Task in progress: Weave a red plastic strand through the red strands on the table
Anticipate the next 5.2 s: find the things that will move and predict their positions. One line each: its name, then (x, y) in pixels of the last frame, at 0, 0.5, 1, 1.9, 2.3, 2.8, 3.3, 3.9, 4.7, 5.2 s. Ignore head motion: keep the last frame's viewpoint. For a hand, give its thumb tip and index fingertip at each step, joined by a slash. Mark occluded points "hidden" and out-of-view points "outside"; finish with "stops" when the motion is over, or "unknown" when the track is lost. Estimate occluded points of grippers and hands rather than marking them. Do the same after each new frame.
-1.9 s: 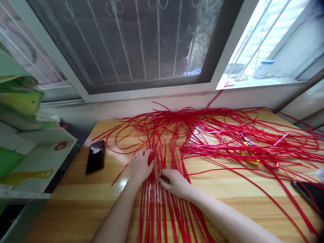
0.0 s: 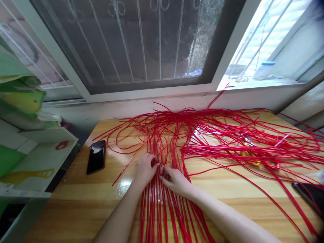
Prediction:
left hand: (158, 164)/(157, 161) (155, 163)/(156, 161) (153, 156)/(155, 155) (164, 163)/(161, 159) (153, 167)/(151, 173) (153, 182)/(154, 172) (157, 163)/(157, 160) (158, 161)/(157, 165) (149, 164)/(147, 168) (153, 176)/(159, 170)
right hand: (162, 178)/(162, 176) (163, 178)/(162, 176) (162, 177)/(162, 177) (163, 175)/(160, 173) (165, 175)/(163, 169) (159, 177)/(158, 179) (160, 175)/(159, 175) (161, 173)/(159, 171) (160, 177)/(158, 176) (155, 178)/(156, 180)

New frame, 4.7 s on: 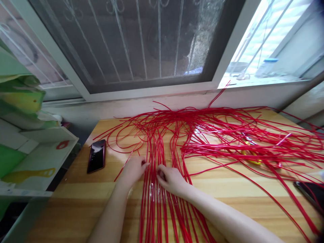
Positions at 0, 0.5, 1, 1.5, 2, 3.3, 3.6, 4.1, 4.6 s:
left hand: (149, 163)/(147, 167) (152, 175)/(159, 169) (155, 165)/(153, 165) (155, 176)/(158, 175) (150, 167)/(156, 155) (155, 173)/(161, 164) (156, 167)/(161, 162) (151, 169)/(151, 168) (148, 176)/(149, 170)
right hand: (160, 176)/(158, 175) (155, 177)/(156, 179) (159, 171)/(158, 174) (159, 172)/(158, 176) (154, 176)/(157, 173) (156, 174)/(159, 180) (156, 174)/(158, 178) (156, 172)/(158, 171) (151, 180)/(150, 179)

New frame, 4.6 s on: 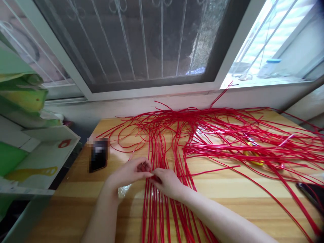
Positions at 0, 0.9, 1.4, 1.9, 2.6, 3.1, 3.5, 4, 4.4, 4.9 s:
red plastic weaving strand: (196, 174) (196, 175) (195, 175) (194, 175) (194, 175) (193, 175) (192, 176) (180, 175) (172, 177) (163, 176)
left hand: (151, 176)/(151, 169) (152, 175)/(152, 174) (143, 165)/(141, 164) (144, 167)/(146, 161) (146, 159)/(145, 154) (155, 168)/(159, 164) (144, 168)/(142, 172) (130, 168)/(128, 171) (120, 171)/(118, 167) (117, 164)/(114, 157)
right hand: (153, 179)/(152, 178) (154, 169)/(154, 171) (155, 175)/(154, 176) (148, 174)/(148, 176) (152, 172)/(151, 175) (154, 170)/(151, 170) (156, 167)/(154, 164) (199, 173)/(196, 172) (195, 173)/(200, 177) (195, 175)/(196, 177)

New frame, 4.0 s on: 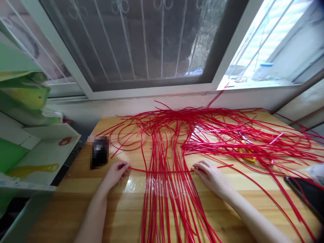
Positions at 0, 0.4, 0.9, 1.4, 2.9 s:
red plastic weaving strand: (179, 171) (171, 173) (162, 173) stops
left hand: (131, 165)/(129, 168) (121, 168)/(119, 164) (118, 161)/(116, 154) (145, 170)/(144, 172) (111, 151)/(95, 146)
right hand: (197, 169)/(194, 168) (193, 169)/(198, 173) (193, 171)/(194, 173) (197, 168)/(201, 174) (195, 167)/(195, 167)

